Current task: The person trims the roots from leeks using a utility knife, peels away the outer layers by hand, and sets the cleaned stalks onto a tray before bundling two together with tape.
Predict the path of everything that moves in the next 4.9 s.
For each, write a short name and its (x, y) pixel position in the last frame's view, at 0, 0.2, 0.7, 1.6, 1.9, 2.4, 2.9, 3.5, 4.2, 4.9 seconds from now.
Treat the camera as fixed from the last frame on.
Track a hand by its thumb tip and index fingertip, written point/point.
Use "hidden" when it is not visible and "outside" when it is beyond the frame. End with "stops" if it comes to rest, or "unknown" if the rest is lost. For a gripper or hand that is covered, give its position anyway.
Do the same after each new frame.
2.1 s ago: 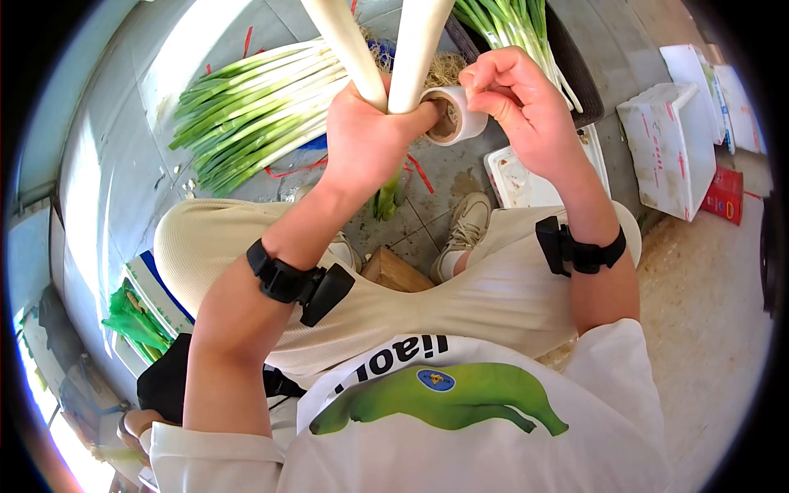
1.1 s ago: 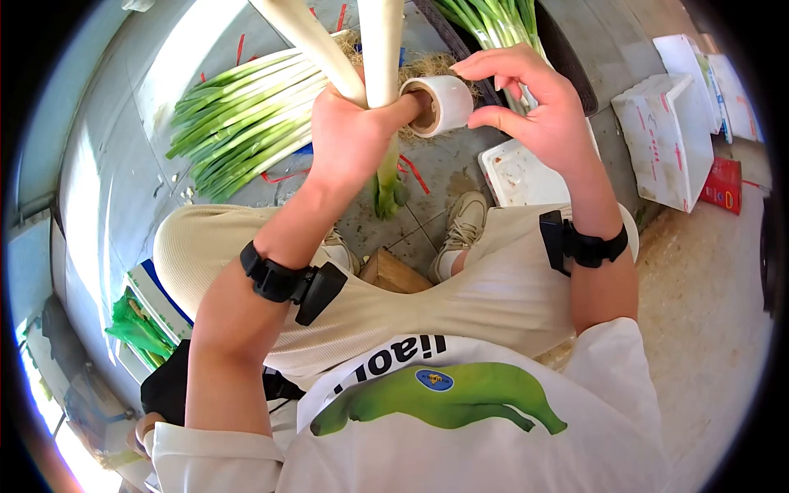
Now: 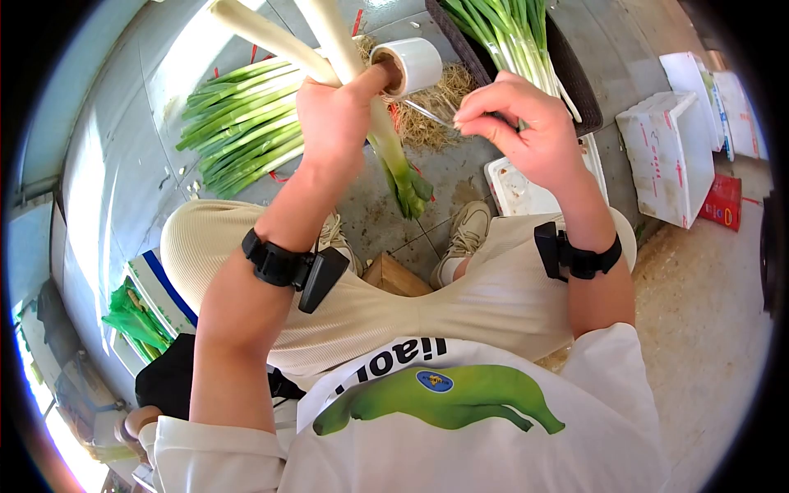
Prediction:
pair of peeled leeks: (348, 81) (348, 74) (364, 67) (411, 51) (446, 61) (502, 104) (526, 121) (461, 28) (449, 43) (462, 47)
roll of clear tape: (407, 67) (405, 56) (431, 66) (533, 40) (553, 27) (587, 26) (611, 22) (610, 19) (540, 44) (532, 62)
left hand: (388, 65)/(378, 67) (386, 54)/(376, 56) (409, 56)/(397, 57) (482, 56)/(438, 39) (509, 88)/(466, 49) (535, 145)/(499, 83) (544, 160)/(538, 131) (488, 20)/(477, 12) (501, 42)/(460, 11) (546, 96)/(464, 21)
right hand: (465, 122)/(463, 112) (466, 139)/(456, 131) (493, 93)/(484, 66) (526, 67)/(534, 57) (558, 35)/(548, 28) (618, 38)/(579, 12) (631, 37)/(604, 14) (619, 33)/(602, 8) (540, 50)/(531, 35) (510, 81)/(539, 78)

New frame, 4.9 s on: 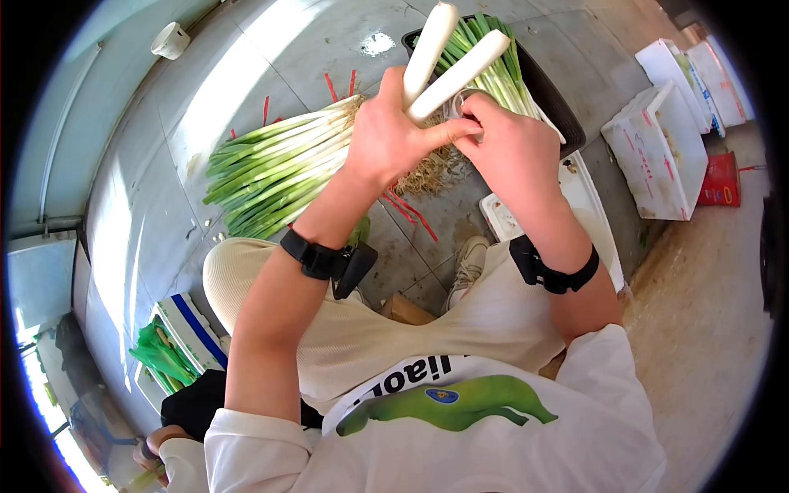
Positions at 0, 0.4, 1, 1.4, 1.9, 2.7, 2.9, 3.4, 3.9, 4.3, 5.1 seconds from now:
pair of peeled leeks: (412, 108) (414, 115) (394, 105) (392, 104) (392, 103) (426, 148) (426, 140) (435, 126) (420, 107) (414, 110) (392, 102)
roll of clear tape: (467, 106) (465, 123) (465, 102) (463, 108) (464, 120) (491, 135) (503, 128) (505, 126) (476, 117) (471, 112) (465, 106)
left hand: (479, 132)/(414, 85) (455, 117)/(417, 93) (422, 104)/(418, 88) (449, 129)/(401, 71) (438, 131)/(406, 72) (450, 176)/(448, 153) (444, 152)/(436, 141) (455, 129)/(443, 106) (436, 103)/(425, 80) (447, 104)/(423, 80) (420, 85)/(415, 106)
right hand: (454, 126)/(475, 118) (451, 127)/(471, 119) (444, 116)/(469, 90) (446, 106)/(467, 100) (465, 102)/(454, 102) (485, 86)/(457, 85) (510, 73)/(477, 72) (524, 72)/(484, 64) (497, 67)/(478, 48) (491, 75)/(502, 42) (444, 105)/(469, 75)

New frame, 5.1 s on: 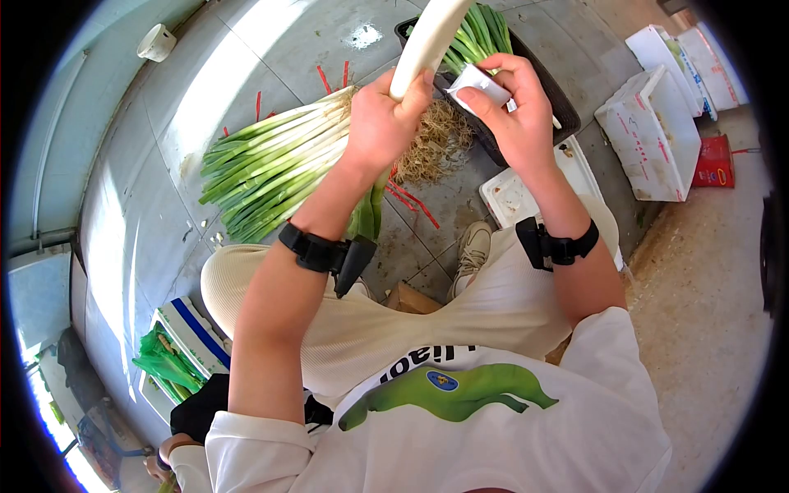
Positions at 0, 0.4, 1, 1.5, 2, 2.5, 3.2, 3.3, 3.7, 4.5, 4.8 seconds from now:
pair of peeled leeks: (402, 89) (416, 88) (417, 89) (416, 89) (417, 88) (467, 121) (474, 128) (475, 129) (478, 142) (480, 105) (470, 97)
roll of clear tape: (478, 92) (487, 87) (491, 97) (491, 109) (484, 109) hidden hidden hidden hidden (518, 117) (509, 116)
left hand: (431, 71)/(424, 93) (438, 75)/(438, 106) (446, 82)/(432, 111) (446, 83)/(428, 110) (441, 78)/(431, 109) (484, 102)/(475, 141) (475, 110)/(470, 130) (476, 111)/(473, 130) (475, 125)/(480, 147) (477, 126)/(487, 79) (465, 124)/(470, 82)
right hand: (459, 91)/(480, 62) (464, 87)/(473, 59) (450, 104)/(470, 77) (461, 92)/(469, 79) (463, 92)/(460, 84) (493, 130)/(481, 31) (486, 138)/(477, 110) (483, 141)/(472, 111) (488, 159)/(480, 135) (506, 99)/(494, 74) (496, 99)/(474, 54)

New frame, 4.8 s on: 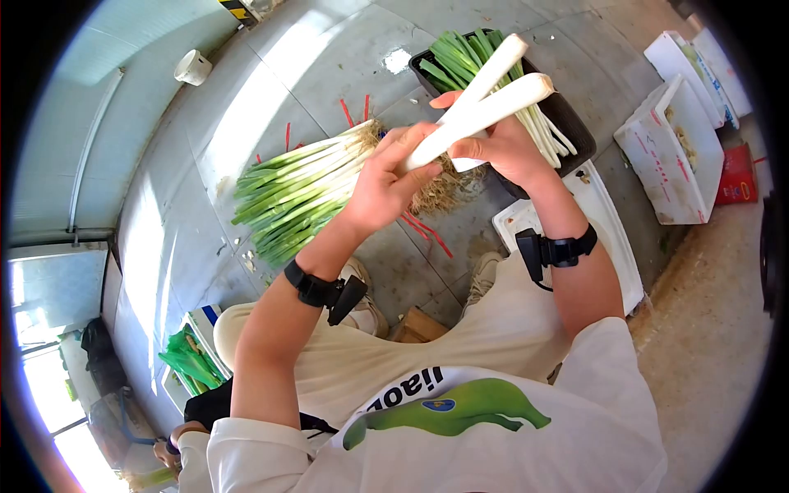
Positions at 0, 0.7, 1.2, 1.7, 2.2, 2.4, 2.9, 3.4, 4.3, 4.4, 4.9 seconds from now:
pair of peeled leeks: (434, 142) (443, 149) (444, 150) (433, 145) (428, 147) (427, 151) (432, 153) (439, 126) (459, 140) (457, 140) (452, 119)
roll of clear tape: (469, 157) hidden hidden (473, 150) (475, 138) (485, 139) (483, 137) (483, 140) (512, 132) (510, 131) (489, 131)
left hand: (435, 166)/(436, 126) (427, 151)/(455, 135) (426, 147)/(448, 157) (442, 164)/(427, 106) (415, 169)/(426, 114) (422, 174)/(433, 119) (455, 167)/(449, 148) (433, 153)/(452, 97) (434, 180)/(466, 103) (434, 180)/(470, 108) (465, 133)/(445, 102)
right hand: (448, 143)/(437, 99) (465, 160)/(446, 89) (459, 172)/(442, 123) (455, 140)/(443, 96) (454, 152)/(438, 111) (463, 151)/(447, 112) (461, 128)/(454, 115) (463, 107)/(458, 101) (500, 124)/(475, 76) (496, 120)/(476, 84) (473, 110)/(462, 89)

